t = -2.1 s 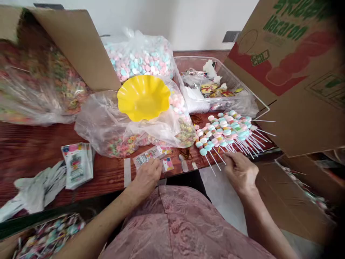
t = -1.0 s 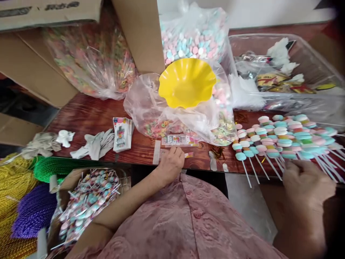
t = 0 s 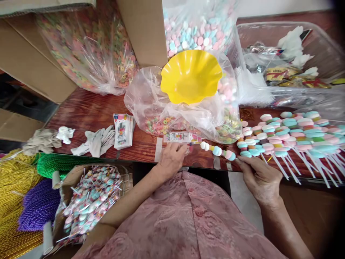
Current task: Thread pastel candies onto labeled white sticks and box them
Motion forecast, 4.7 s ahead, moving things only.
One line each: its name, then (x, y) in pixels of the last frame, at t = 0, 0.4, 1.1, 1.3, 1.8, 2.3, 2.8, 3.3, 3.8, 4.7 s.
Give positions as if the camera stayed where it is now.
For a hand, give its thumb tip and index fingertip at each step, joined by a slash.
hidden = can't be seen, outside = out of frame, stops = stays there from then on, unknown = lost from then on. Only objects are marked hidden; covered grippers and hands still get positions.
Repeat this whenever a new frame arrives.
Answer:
pastel candy skewer on white stick: (218, 151) (221, 150) (220, 151) (213, 152) (211, 147) (212, 151) (210, 156) (201, 155) (199, 157) (191, 158)
clear printed candy wrapper: (186, 150) (188, 150) (183, 149) (183, 151) (183, 148) (185, 150) (186, 156) (186, 155) (185, 155) (184, 158)
left hand: (184, 152)/(186, 151) (186, 152)/(187, 155) (178, 153)/(181, 152) (179, 151)/(177, 157) (179, 152)/(179, 155) (181, 154)/(176, 157) (185, 158)/(181, 161) (192, 162)/(187, 154) (195, 167)/(182, 157) (196, 172)/(182, 161)
right hand: (238, 162)/(236, 160) (239, 162)/(237, 160) (237, 163)/(236, 161) (234, 163)/(232, 160) (231, 159)/(230, 156) (230, 161)/(229, 160) (230, 160)/(225, 159) (221, 159)/(216, 159) (216, 158)/(214, 161) (212, 157)/(209, 161)

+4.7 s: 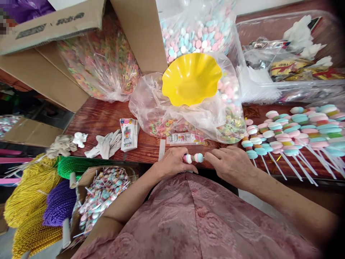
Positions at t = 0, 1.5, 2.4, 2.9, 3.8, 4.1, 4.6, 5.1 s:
pastel candy skewer on white stick: (191, 158) (189, 157) (187, 152) (184, 153) (186, 151) (183, 154) (188, 151) (186, 155)
clear printed candy wrapper: (186, 158) (186, 157) (182, 153) (180, 153) (183, 152) (182, 155) (184, 151) (184, 155)
left hand: (198, 172)/(185, 162) (192, 164)/(186, 160) (181, 159)/(183, 147) (183, 158)/(182, 156) (182, 156)/(182, 152) (190, 160)/(185, 158) (177, 155)/(178, 151) (188, 156)/(183, 154)
right hand: (214, 157)/(210, 161) (208, 154)/(209, 159) (197, 152)/(197, 156) (201, 150)/(196, 152) (203, 146)/(202, 150) (197, 151)/(197, 155) (207, 147)/(206, 148) (202, 157)/(200, 159)

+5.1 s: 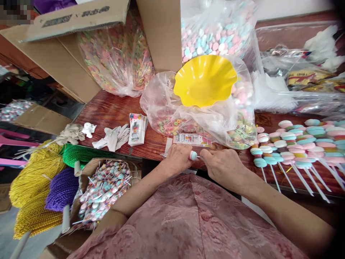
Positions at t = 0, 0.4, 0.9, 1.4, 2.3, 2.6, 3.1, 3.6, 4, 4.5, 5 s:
pastel candy skewer on white stick: (192, 155) (193, 151) (194, 153) (195, 150) (181, 155) (182, 155) (180, 156) (182, 155) (182, 154) (185, 151) (183, 158)
clear printed candy wrapper: (190, 155) (189, 151) (191, 153) (191, 149) (177, 150) (177, 149) (175, 149) (175, 150) (175, 151) (181, 147) (181, 157)
left hand: (195, 157)/(190, 155) (183, 152)/(184, 151) (195, 163)/(189, 156) (190, 153)/(188, 142) (184, 157)/(177, 163) (183, 155)/(176, 158) (178, 160)/(175, 160) (184, 164)/(184, 169) (185, 165)/(185, 170) (191, 168)/(190, 174) (185, 165)/(184, 154)
right hand: (210, 159)/(207, 161) (216, 151)/(215, 153) (216, 152)/(215, 154) (213, 154)/(211, 158) (195, 171)/(191, 170) (195, 172)/(190, 171) (195, 169)/(190, 169) (196, 170)/(190, 173) (197, 165)/(191, 169) (196, 164)/(192, 170) (206, 163)/(195, 164)

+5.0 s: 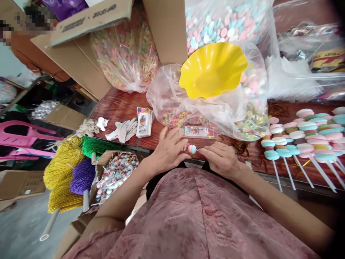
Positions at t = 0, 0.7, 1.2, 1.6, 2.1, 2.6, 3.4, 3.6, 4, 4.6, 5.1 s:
pastel candy skewer on white stick: (188, 147) (183, 145) (183, 146) (181, 148) (180, 147) (180, 146) (182, 145) (181, 145) (184, 148) (185, 148) (187, 154)
clear printed candy wrapper: (185, 147) (177, 143) (177, 143) (175, 145) (175, 144) (176, 145) (178, 143) (177, 144) (179, 145) (181, 147) (186, 155)
left hand: (189, 155)/(188, 144) (184, 152)/(183, 158) (182, 153)/(183, 159) (184, 151)/(185, 156) (184, 149)/(185, 155) (187, 154)/(187, 161) (184, 152)/(184, 156) (182, 151)/(182, 156) (183, 150)/(182, 156) (188, 150)/(185, 150) (190, 154)/(186, 154)
right hand: (210, 153)/(199, 153) (201, 154)/(195, 157) (201, 157)/(194, 156) (201, 161)/(189, 157) (198, 160)/(186, 154) (199, 159)/(189, 158) (203, 155)/(192, 153) (200, 157)/(191, 154) (199, 157)/(188, 153) (199, 153)/(191, 151) (201, 156)/(197, 160)

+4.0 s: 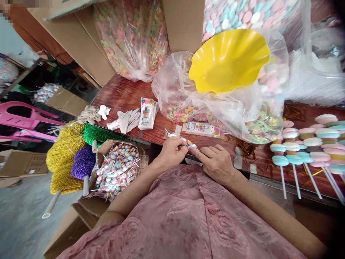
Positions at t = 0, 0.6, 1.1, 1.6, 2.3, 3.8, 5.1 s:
pastel candy skewer on white stick: (187, 144) (188, 144) (190, 151) (189, 147) (201, 128) (185, 141) (197, 137)
clear printed candy wrapper: (182, 141) (184, 143) (188, 151) (187, 147) (200, 128) (183, 139) (195, 139)
left hand: (186, 146)/(185, 152) (191, 147)/(188, 146) (192, 151)/(188, 151) (196, 150)/(191, 149) (203, 133)/(199, 136) (185, 149)/(180, 157) (207, 131)/(209, 133)
right hand: (203, 155)/(191, 149) (203, 151)/(195, 148) (205, 155)/(200, 158) (202, 148)/(198, 150) (221, 127)/(221, 130) (202, 157)/(194, 152) (207, 126)/(198, 128)

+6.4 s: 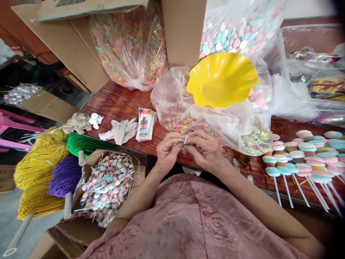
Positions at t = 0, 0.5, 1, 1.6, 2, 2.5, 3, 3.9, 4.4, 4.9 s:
pastel candy skewer on white stick: (184, 147) (186, 145) (193, 138) (195, 147) (202, 157) (187, 169) (202, 148) (193, 165) (200, 164) (203, 160)
clear printed candy wrapper: (184, 148) (185, 147) (192, 140) (195, 149) (201, 162) (185, 171) (188, 169) (191, 168) (198, 166) (201, 163)
gold twist tie: hidden hidden hidden hidden hidden hidden hidden hidden (249, 165) (213, 157)
left hand: (183, 144)/(186, 144) (186, 143)/(188, 143) (191, 135)/(196, 134) (196, 136)/(197, 135) (208, 147)/(204, 154) (208, 158)/(201, 162) (201, 154)/(199, 159) (202, 158)/(201, 159) (209, 160)/(207, 160) (216, 153)/(212, 154)
right hand: (189, 144)/(185, 147) (193, 144)/(187, 147) (202, 138)/(206, 114) (198, 144)/(195, 140) (204, 141)/(204, 142) (213, 154)/(201, 155) (209, 149)/(202, 150) (254, 174)/(251, 175) (253, 169)/(249, 172) (216, 160)/(214, 162)

